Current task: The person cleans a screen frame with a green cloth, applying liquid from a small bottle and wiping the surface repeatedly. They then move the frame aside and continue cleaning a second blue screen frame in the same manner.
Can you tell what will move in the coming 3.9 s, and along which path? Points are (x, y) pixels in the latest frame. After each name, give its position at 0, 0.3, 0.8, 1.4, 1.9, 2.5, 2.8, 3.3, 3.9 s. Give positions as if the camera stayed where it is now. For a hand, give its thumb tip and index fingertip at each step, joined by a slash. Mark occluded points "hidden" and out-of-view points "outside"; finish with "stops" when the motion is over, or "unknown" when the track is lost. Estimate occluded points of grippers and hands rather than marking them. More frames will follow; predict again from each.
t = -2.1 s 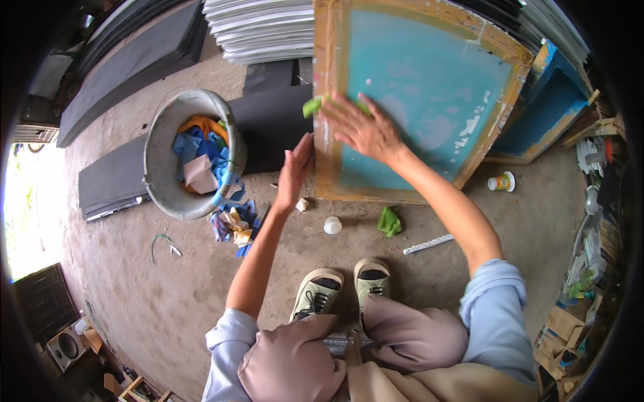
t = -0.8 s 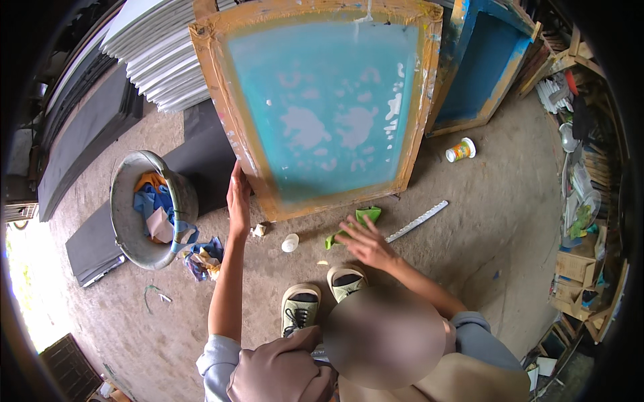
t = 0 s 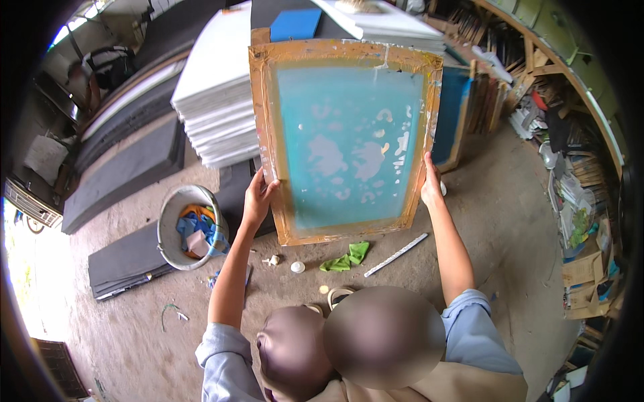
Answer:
wooden screen frame with teal patterned mesh: (347, 144) (388, 86) (336, 117) (327, 133) (342, 94) hidden hidden hidden hidden
left hand: (275, 181)/(267, 165) (253, 127)/(259, 115) (181, 163)/(220, 141) (218, 167)/(236, 180) (180, 133)/(228, 137) unknown
right hand: (427, 150)/(418, 151) (515, 108)/(495, 114) (509, 82)/(482, 97) (445, 133)/(432, 142) (481, 110)/(468, 126) unknown

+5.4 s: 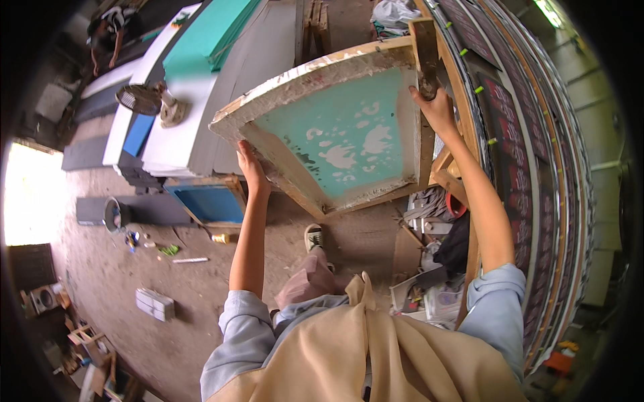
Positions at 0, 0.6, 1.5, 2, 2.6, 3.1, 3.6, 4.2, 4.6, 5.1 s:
wooden screen frame with teal patterned mesh: (337, 139) (352, 172) (346, 170) (332, 161) stops
wooden screen frame with blue mesh: (209, 202) (209, 202) (209, 202) (209, 202) (209, 202) (209, 202) (209, 202) (206, 201) (205, 207) (188, 212)
left hand: (243, 140)/(250, 132) (296, 213)/(297, 210) (329, 211)/(326, 215) (321, 202)/(318, 209) (320, 206)/(301, 214) (308, 247)/(299, 249) (254, 291)/(252, 290) (219, 250)/(219, 249) (217, 236)/(216, 235) (199, 248)/(199, 245)
right hand: (411, 92)/(423, 85) (384, 143)/(387, 138) (361, 147)/(364, 142) (343, 137)/(344, 128) (362, 199)/(358, 194) (365, 200)/(361, 198) (275, 229)/(271, 226) (227, 188)/(226, 172) (225, 204)/(221, 188) (212, 216)/(208, 201)

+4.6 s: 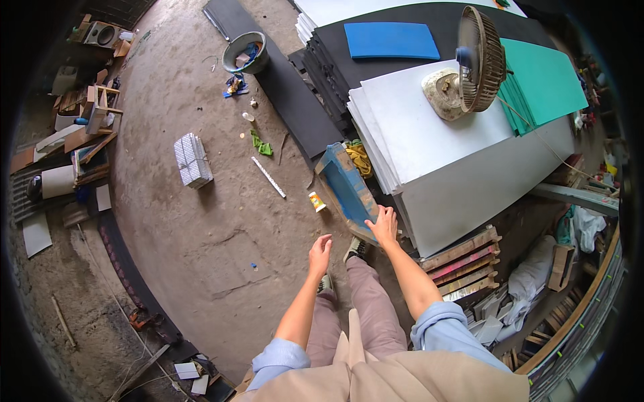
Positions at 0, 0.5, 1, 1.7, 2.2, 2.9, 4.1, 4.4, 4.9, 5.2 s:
wooden screen frame with blue mesh: (349, 193) (341, 198) (242, 238) (135, 179) (145, 99) (173, 77) (261, 108) (283, 96) (300, 106) (300, 107)
left hand: (330, 241)/(330, 235) (305, 234)/(307, 228) (188, 211)/(185, 190) (83, 171)/(83, 168) (104, 80)/(106, 79) (166, 34)/(169, 31) (251, 69)/(248, 66) (288, 50)/(294, 45) (295, 74)/(299, 55) (274, 93)/(286, 81)
right hand: (369, 221)/(383, 204) (355, 238)/(369, 224) (283, 276)/(284, 253) (138, 202)/(124, 168) (146, 100)/(142, 73) (162, 114)/(168, 90) (258, 130)/(268, 117) (304, 103)/(315, 93) (301, 125)/(307, 119) (283, 157)/(289, 158)

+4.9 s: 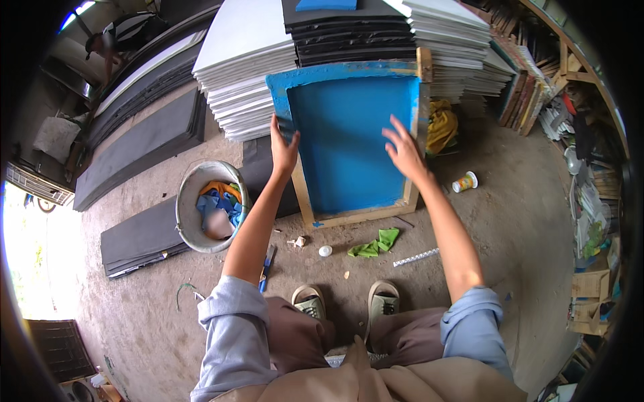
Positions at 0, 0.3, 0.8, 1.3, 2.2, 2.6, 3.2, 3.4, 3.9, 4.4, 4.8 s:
wooden screen frame with blue mesh: (354, 143) (356, 146) (353, 151) (355, 147) (356, 155) (357, 154) (358, 154) (354, 154) (361, 154) (364, 151) (356, 149)
green cloth: (387, 238) (387, 238) (387, 238) (387, 238) (387, 199) (324, 216) (371, 206) (324, 226) (323, 222) (322, 217) (312, 190)
left hand: (299, 132)/(274, 111) (308, 186)/(299, 158) (281, 214)/(278, 193) (299, 197)/(287, 164) (302, 201)/(290, 168) stops
right hand: (389, 146)/(386, 131) (414, 205)/(415, 200) (402, 202)/(401, 187) (393, 240)/(396, 224) (397, 208)/(395, 201) (346, 225)/(334, 219) (365, 216)/(369, 204) (336, 229)/(328, 219) (377, 216)/(379, 203) (323, 218)/(322, 212) (312, 187)/(317, 183)

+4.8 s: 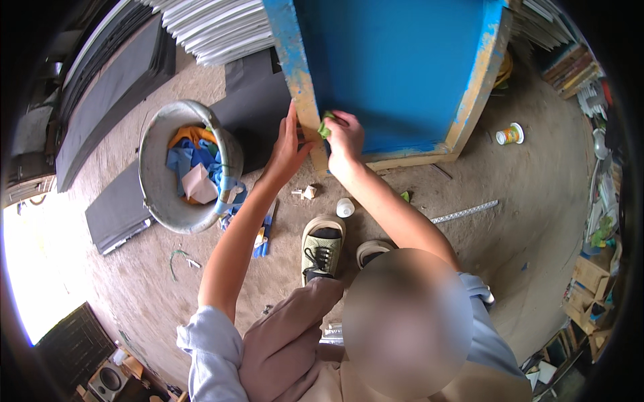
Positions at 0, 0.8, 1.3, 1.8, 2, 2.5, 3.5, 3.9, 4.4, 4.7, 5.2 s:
wooden screen frame with blue mesh: (392, 72) (398, 55) (387, 57) (384, 55) (387, 57) (385, 58) (387, 60) (391, 61) (394, 61) (394, 61) (399, 62)
green cloth: (327, 126) outside (431, 67) (323, 56) (441, 8) (476, 23) (446, 52) (489, 11) (449, 145) (431, 150) (405, 139)
left hand: (312, 143)/(295, 101) (305, 113)/(288, 81) (303, 116)/(286, 79) (304, 117)/(286, 81) (306, 116)/(288, 80) (305, 116)/(289, 79) (302, 116)/(285, 80) (303, 115)/(286, 80) (306, 115)/(289, 78) (306, 113)/(289, 77) outside
right hand: (327, 121)/(333, 114) outside (430, 71)/(433, 72) (351, 67)/(344, 41) (387, 25)/(415, 4) (438, 29)/(476, 23) (442, 67)/(454, 45) (492, 31)/(485, 16) (450, 163)/(449, 148) (428, 164)/(423, 153) (419, 132)/(409, 131)

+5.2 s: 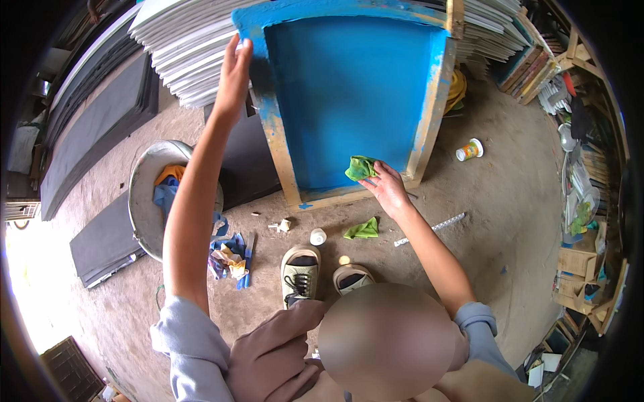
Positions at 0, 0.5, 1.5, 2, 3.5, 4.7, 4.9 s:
wooden screen frame with blue mesh: (350, 100) (401, 129) (399, 170) (406, 177) (397, 186) (390, 188) (406, 180)
green cloth: (361, 168) (496, 155) (387, 60) (370, 54) (302, 111) (489, 70) (402, 66)
left hand: (248, 44)/(236, 37) (272, 42)/(257, 32) (264, 124)/(222, 82) (258, 141)/(214, 88) (271, 137)/(227, 84) (260, 146)/(222, 88) (265, 149)/(225, 91)
right hand: (374, 160)/(366, 160) (502, 154)/(499, 146) (388, 95)/(378, 59) (361, 96)/(361, 57) (361, 124)/(298, 114) (490, 103)/(475, 70) (397, 112)/(373, 82)

